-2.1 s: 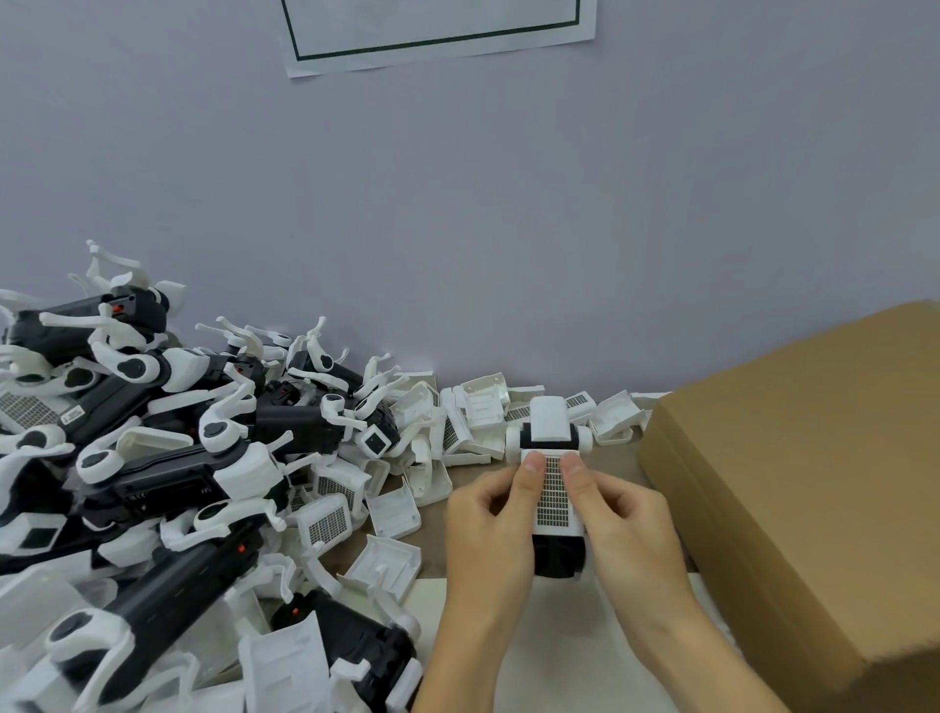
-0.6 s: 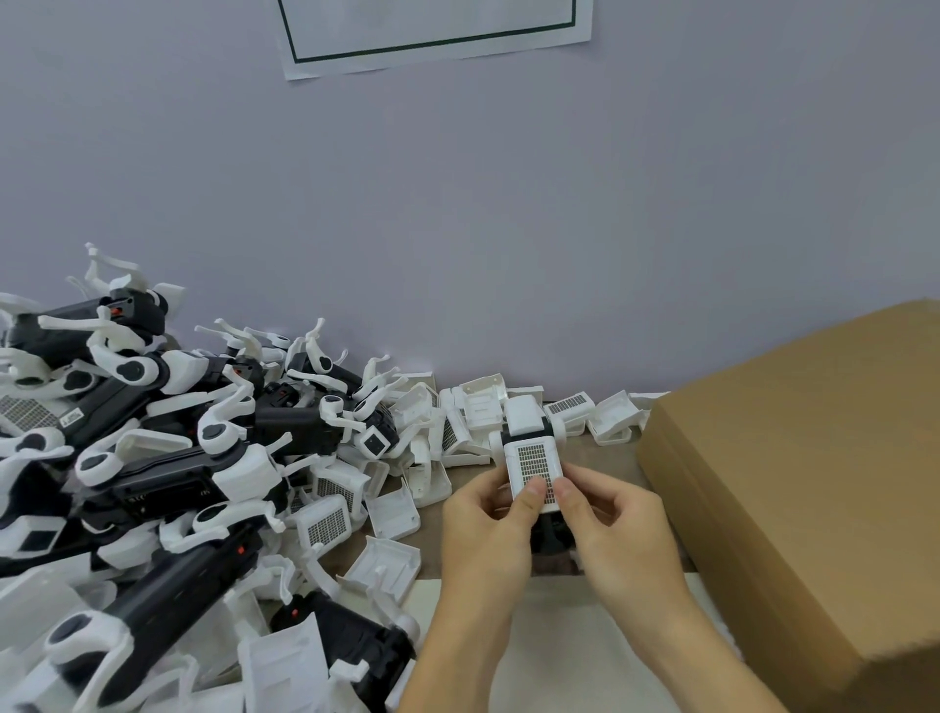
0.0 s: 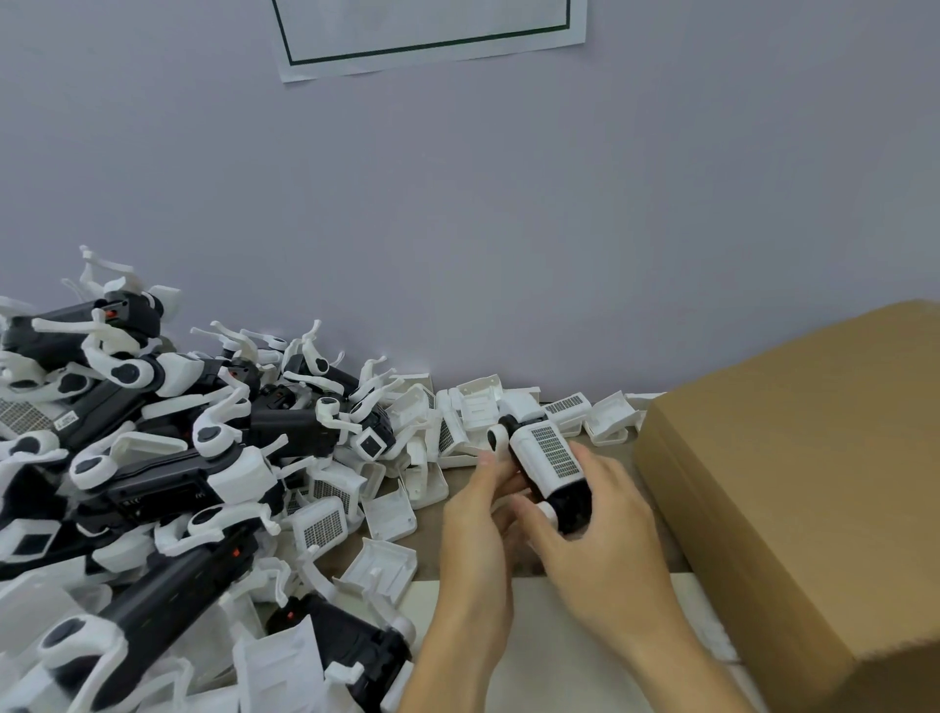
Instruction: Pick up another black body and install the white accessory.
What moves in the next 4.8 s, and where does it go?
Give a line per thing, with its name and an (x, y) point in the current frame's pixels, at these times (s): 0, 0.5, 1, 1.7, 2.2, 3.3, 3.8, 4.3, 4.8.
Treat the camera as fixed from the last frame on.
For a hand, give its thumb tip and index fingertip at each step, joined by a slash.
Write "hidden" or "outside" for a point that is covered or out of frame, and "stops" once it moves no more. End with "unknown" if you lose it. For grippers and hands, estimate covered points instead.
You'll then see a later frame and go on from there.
black and white robot dog with vented cover: (545, 463) (569, 484) (571, 486) (554, 486) (566, 466) (540, 461) (566, 457) (565, 452) (616, 472)
left hand: (491, 452)/(544, 456) (488, 443)/(489, 430) (508, 448)/(520, 431) (486, 462)/(498, 441) (520, 471)/(498, 433) (453, 442)/(479, 431) (525, 430)/(519, 415) (545, 448)/(522, 401) (570, 468)/(552, 424)
right hand: (517, 496)/(538, 440) (605, 492)/(600, 520) (591, 484)/(570, 517) (582, 529)/(559, 442) (603, 498)/(591, 419) (565, 488)/(584, 420) (581, 493)/(580, 489) (572, 491)/(567, 498) (607, 490)/(589, 495)

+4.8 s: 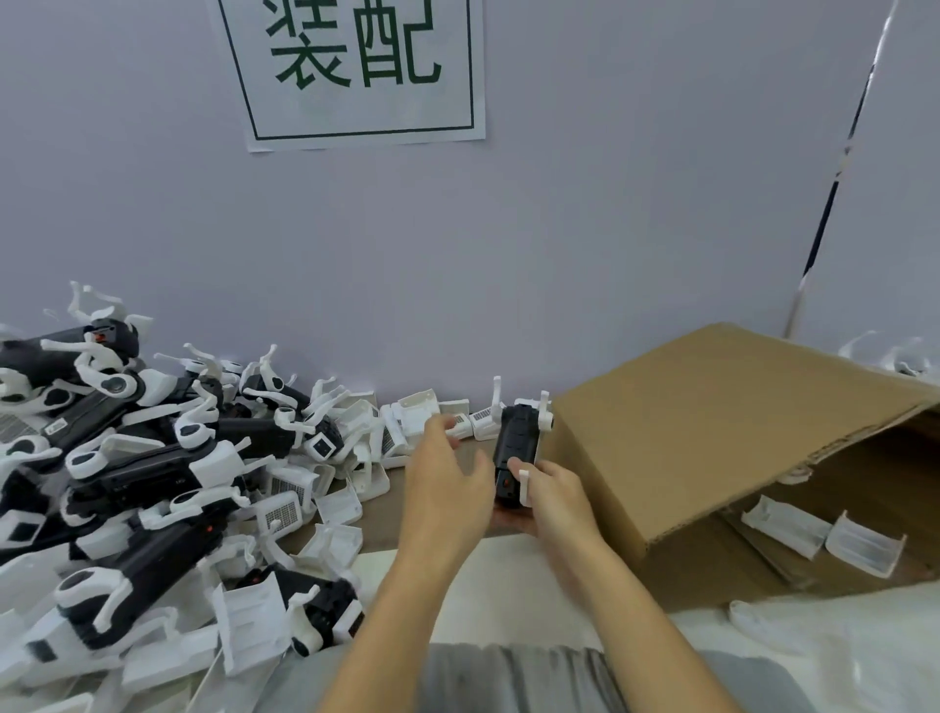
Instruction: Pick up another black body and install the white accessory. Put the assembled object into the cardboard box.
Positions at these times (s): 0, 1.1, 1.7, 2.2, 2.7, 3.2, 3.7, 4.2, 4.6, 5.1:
black robot dog body with white legs: (151, 475) (151, 475) hidden hidden (485, 502) (478, 498) (436, 475) (445, 474) (447, 468) (485, 487)

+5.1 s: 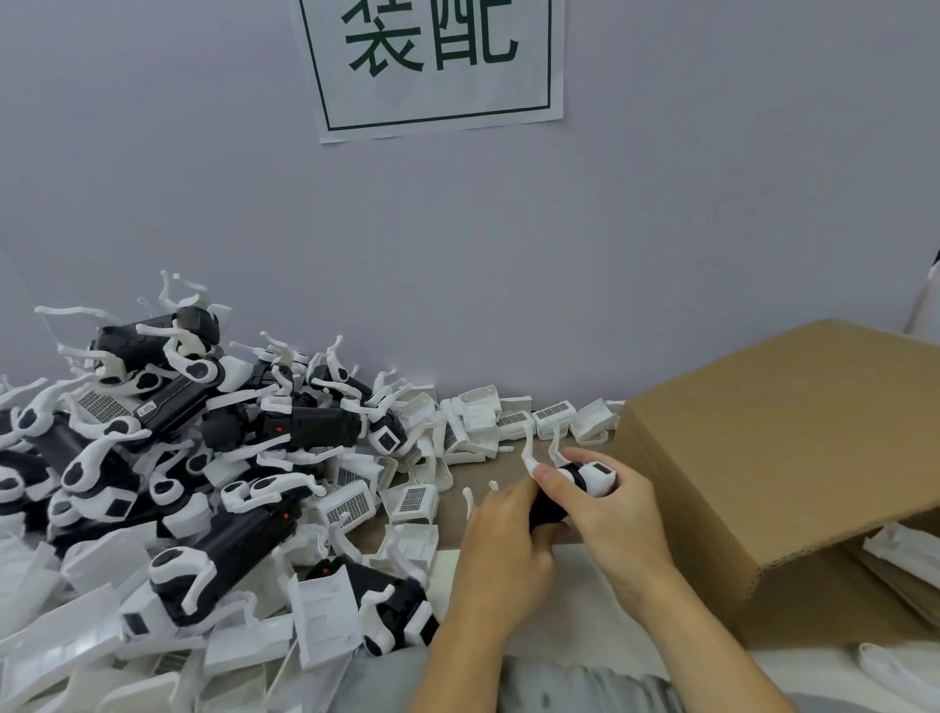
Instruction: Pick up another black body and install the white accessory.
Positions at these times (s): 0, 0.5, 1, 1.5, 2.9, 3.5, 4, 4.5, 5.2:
black robot dog body with white legs: (561, 490) (546, 478) (479, 473) (480, 474) (495, 473) (494, 475) stops
left hand: (538, 522)/(561, 494) (541, 506)/(543, 478) (502, 452)/(500, 464) (461, 458)/(500, 462) (502, 467)/(501, 446) (500, 469)/(502, 449) (504, 469)/(502, 450) (502, 471)/(502, 449) (494, 468)/(495, 450)
right hand: (532, 472)/(553, 453) (538, 460)/(560, 432) (575, 462)/(549, 452) (553, 470)/(504, 509) (504, 513)/(490, 474) (512, 534)/(480, 494) (504, 509)/(481, 487) (512, 530)/(483, 508) (510, 511)/(492, 483)

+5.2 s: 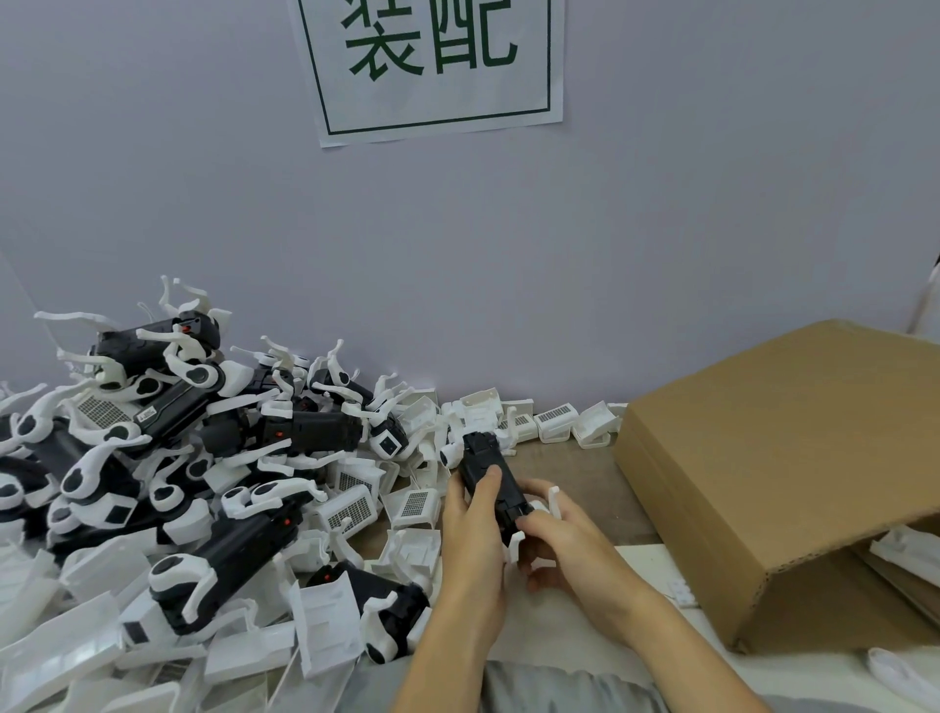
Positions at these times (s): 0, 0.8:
left hand: (497, 472)/(498, 454) (497, 474)/(475, 461)
right hand: (513, 516)/(495, 487) (563, 474)/(534, 474)

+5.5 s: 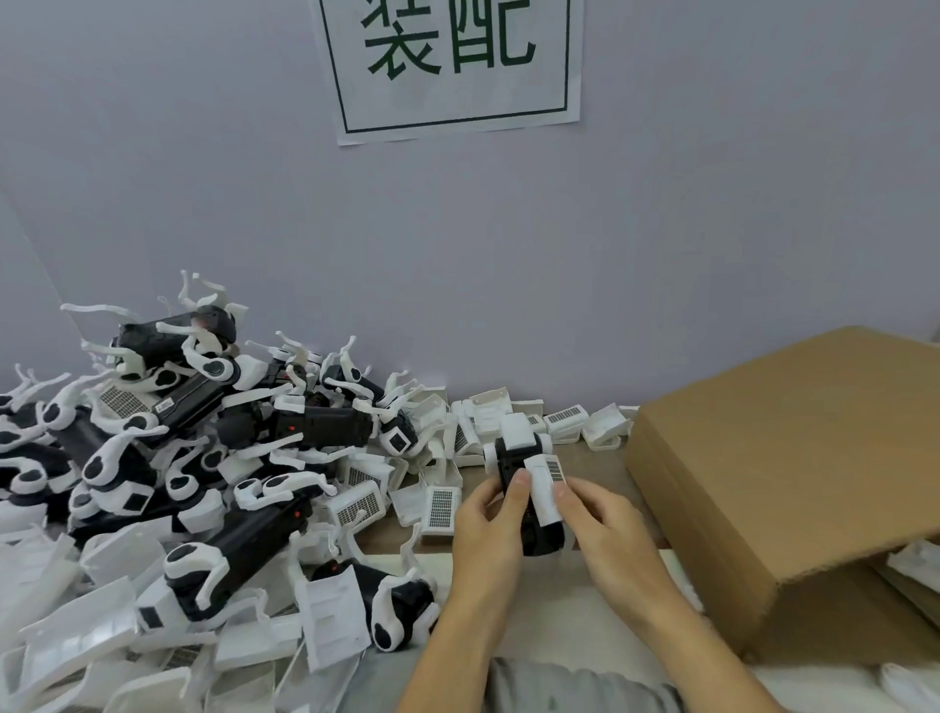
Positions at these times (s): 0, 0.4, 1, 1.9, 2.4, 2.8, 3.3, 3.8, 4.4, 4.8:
white vented plastic cover: (546, 487) (564, 468) (546, 482) (581, 593) (581, 593) (608, 553) (547, 446) (539, 476) (530, 487) (536, 495)
left hand: (528, 476)/(540, 483) (521, 468)/(529, 482) (533, 469)/(545, 483) (498, 466)/(528, 475) (492, 465)/(516, 466) (492, 466)/(508, 465) (491, 469)/(528, 464) (503, 467)/(547, 463) (521, 466)/(536, 465) (522, 464)/(542, 461)
right hand: (549, 484)/(524, 488) (557, 483)/(566, 438) (578, 490)/(540, 424) (552, 463)/(556, 447) (573, 630)/(643, 606) (590, 553)/(608, 543) (535, 452)/(549, 429) (514, 476)/(539, 447) (509, 489)/(531, 470) (547, 456)/(518, 471)

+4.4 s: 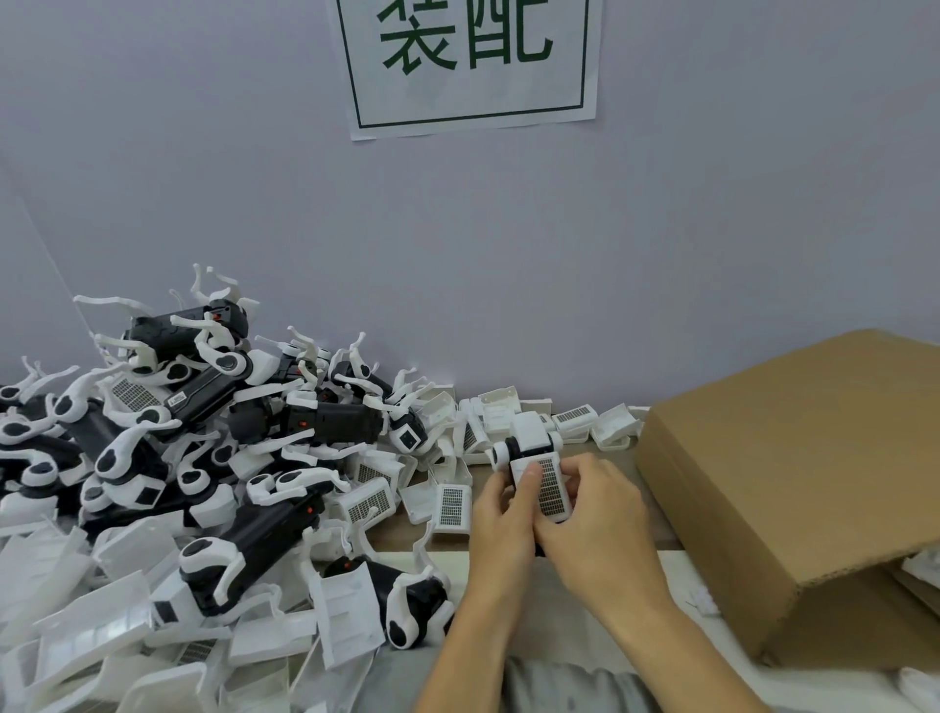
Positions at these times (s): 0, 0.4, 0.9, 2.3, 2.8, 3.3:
black robot dog body with white legs: (538, 479) (550, 488) (552, 492) (545, 451) (573, 455) (533, 478)
white vented plastic cover: (543, 487) (550, 494) (552, 498) (546, 443) hidden hidden
left hand: (535, 465)/(549, 464) (537, 463)/(556, 460) (529, 457)/(559, 484) (518, 452)/(545, 451) (534, 409)/(507, 365) (515, 413)/(511, 430)
right hand: (523, 488)/(545, 469) (562, 455)/(532, 469) (547, 464)/(540, 470) (548, 480)/(564, 442) (615, 462)/(567, 468) (554, 485)/(536, 513)

